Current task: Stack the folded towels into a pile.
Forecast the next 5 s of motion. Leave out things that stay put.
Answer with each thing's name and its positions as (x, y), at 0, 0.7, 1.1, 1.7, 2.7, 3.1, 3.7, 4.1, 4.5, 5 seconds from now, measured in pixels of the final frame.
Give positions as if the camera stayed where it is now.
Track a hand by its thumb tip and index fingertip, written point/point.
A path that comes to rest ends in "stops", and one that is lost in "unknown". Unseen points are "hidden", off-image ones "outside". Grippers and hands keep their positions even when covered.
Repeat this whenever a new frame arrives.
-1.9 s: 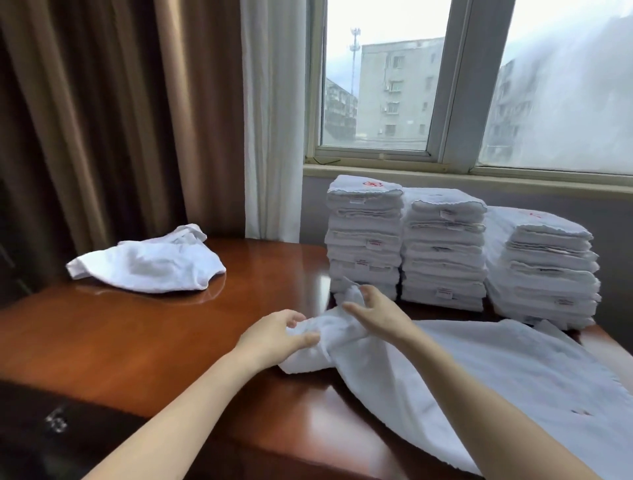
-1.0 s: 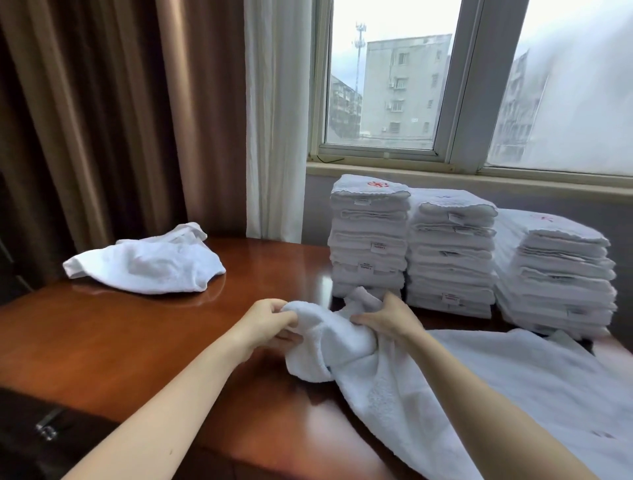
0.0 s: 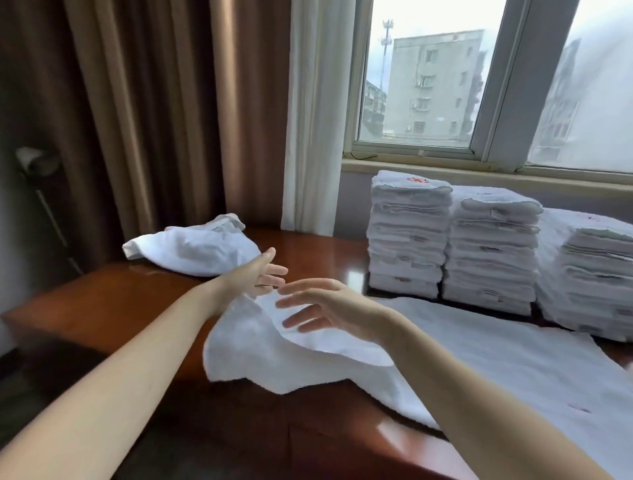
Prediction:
white towel with red flower logo: (450, 346) (482, 368) (479, 364) (442, 377) (468, 395) (451, 368) (447, 385) (451, 374) (451, 374) (461, 372)
left hand: (276, 249)/(290, 273) (337, 312)/(328, 299) (331, 323)/(318, 299) (411, 387)/(389, 373) (271, 355)/(257, 365) (270, 303)/(270, 297) (306, 387)/(302, 385) (278, 356)/(272, 373) (351, 371)/(346, 339) (410, 347)/(395, 347)
right hand: (293, 296)/(278, 294) (397, 323)/(395, 331) (400, 356)/(396, 337) (476, 379)/(473, 355) (352, 360)/(352, 360) (355, 318)/(355, 322) (351, 407)/(352, 366) (378, 394)/(365, 363) (390, 375)/(387, 345) (473, 359)/(466, 354)

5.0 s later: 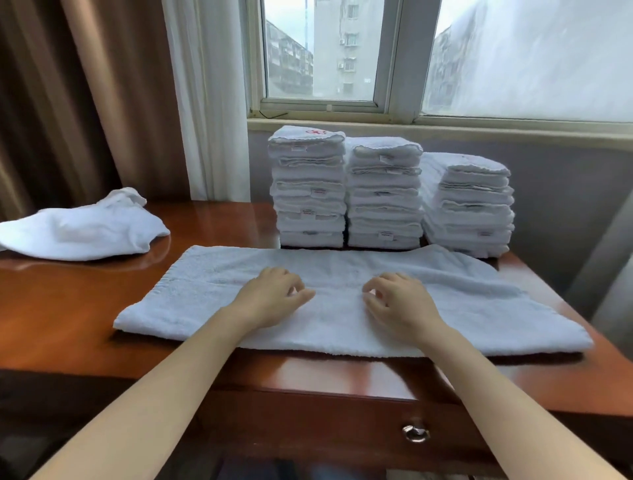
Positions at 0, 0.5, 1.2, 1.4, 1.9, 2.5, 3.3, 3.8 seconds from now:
white towel with red flower logo: (346, 302) (345, 295) (359, 295) (345, 283) (383, 290) (394, 301) (394, 301) (365, 299)
left hand: (312, 291)/(302, 295) (306, 280)/(295, 285) (344, 281)/(347, 271) (412, 297)/(414, 284) (442, 302)/(431, 298) (451, 329)/(452, 305) (319, 284)/(318, 277) (201, 282)/(200, 274)
right hand: (367, 292)/(363, 289) (389, 279)/(394, 289) (410, 277)/(422, 288) (459, 289)/(470, 303) (521, 298)/(529, 310) (468, 321)/(471, 297) (354, 304)/(349, 279) (256, 318)/(257, 289)

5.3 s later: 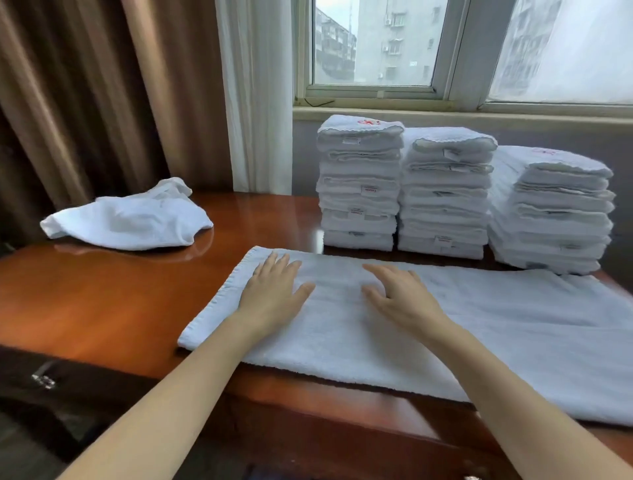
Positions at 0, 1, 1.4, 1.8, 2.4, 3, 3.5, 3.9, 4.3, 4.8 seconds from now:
white towel with red flower logo: (450, 322) (429, 315) (428, 314) (428, 341) (433, 340) (421, 344) (414, 333) (449, 333) (448, 341) (432, 336)
left hand: (309, 279)/(299, 257) (321, 249)/(322, 246) (301, 254)/(303, 254) (274, 318)/(287, 314) (222, 313)/(252, 306) (437, 326)/(460, 333) (537, 331)/(522, 321) (552, 323)/(549, 314) (581, 372)/(560, 358) (571, 355)/(575, 322)
right hand: (365, 282)/(363, 259) (411, 265)/(412, 259) (431, 269)/(425, 259) (442, 329)/(435, 316) (422, 360)/(423, 366) (501, 325)/(497, 340) (580, 307)/(547, 305) outside outside (583, 330)/(558, 304)

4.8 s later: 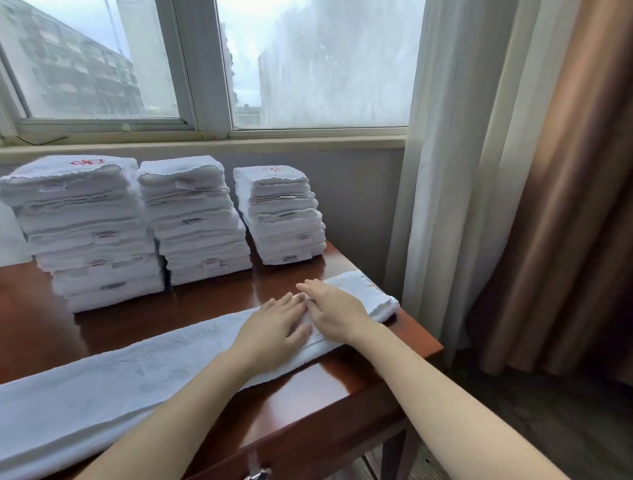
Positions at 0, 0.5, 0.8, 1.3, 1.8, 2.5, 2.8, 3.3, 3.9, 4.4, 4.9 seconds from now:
white towel with red flower logo: (193, 356) (193, 356) (193, 356) (193, 356) (160, 377) (213, 360) (249, 346) (257, 341) (257, 341) (198, 350) (175, 358)
left hand: (308, 321)/(309, 293) (262, 327)/(250, 299) (131, 363)/(119, 333) outside outside (123, 275)/(133, 275) (140, 305)/(155, 289) (192, 359)/(194, 323) (160, 353)/(157, 324) (285, 327)/(284, 302) (263, 275)/(277, 273)
right hand: (311, 298)/(298, 284) (294, 299)/(300, 276) (161, 342)/(156, 318) (59, 410)/(64, 368) (44, 421)/(62, 370) (155, 276)/(116, 308) (209, 328)/(196, 315) (221, 327)/(219, 291) (184, 336)/(192, 307) (316, 296)/(332, 278) (277, 276)/(289, 243)

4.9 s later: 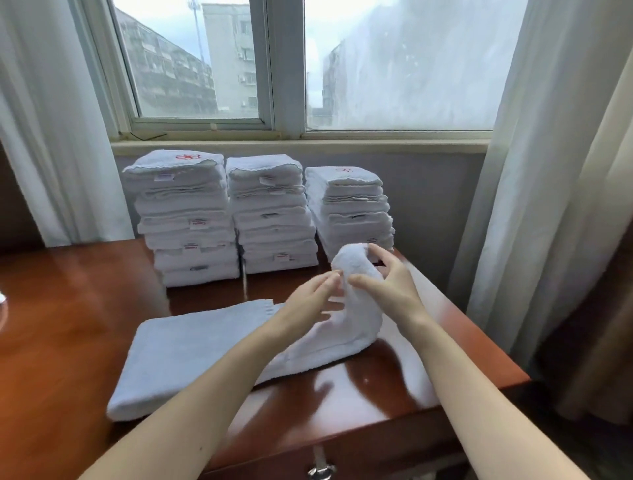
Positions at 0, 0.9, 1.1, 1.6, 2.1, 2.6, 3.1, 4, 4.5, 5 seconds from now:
white towel with red flower logo: (252, 341) (196, 358) (196, 354) (190, 355) (190, 355) (230, 372) (258, 374) (274, 179) (328, 112) (346, 147)
left hand: (338, 274)/(351, 274) (131, 280)/(165, 302) (157, 310)/(145, 311) (124, 328)/(114, 274) (175, 331)/(178, 306) (229, 349)/(201, 323) (212, 398)/(233, 330) (239, 209)/(245, 135) (302, 132)/(297, 85) (328, 153)/(320, 125)
right hand: (351, 277)/(363, 245) (143, 308)/(162, 295) (181, 300)/(174, 283) (200, 331)/(207, 304) (199, 329)/(201, 303) (272, 305)/(279, 278) (283, 356)/(287, 317) (318, 203)/(307, 138) (352, 127)/(348, 83) (369, 150)/(361, 123)

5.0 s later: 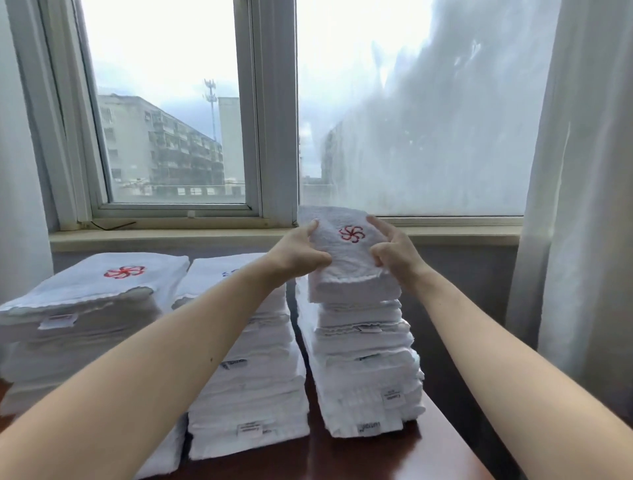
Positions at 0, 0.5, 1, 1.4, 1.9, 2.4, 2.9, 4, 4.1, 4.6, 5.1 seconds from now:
white towel with red flower logo: (348, 252) (341, 269) (341, 279) (341, 279) (341, 279) (341, 279) (341, 279) (341, 279) (341, 279) (341, 279) hidden
left hand: (324, 263)/(314, 224) (324, 272)/(319, 291) (206, 347)/(215, 301) outside outside outside outside outside outside (45, 465)/outside unknown
right hand: (379, 258)/(367, 220) (368, 265)/(363, 270) (252, 319)/(242, 283) outside outside outside outside outside/(56, 471) outside/(95, 458) outside/(174, 471) outside/(127, 352)

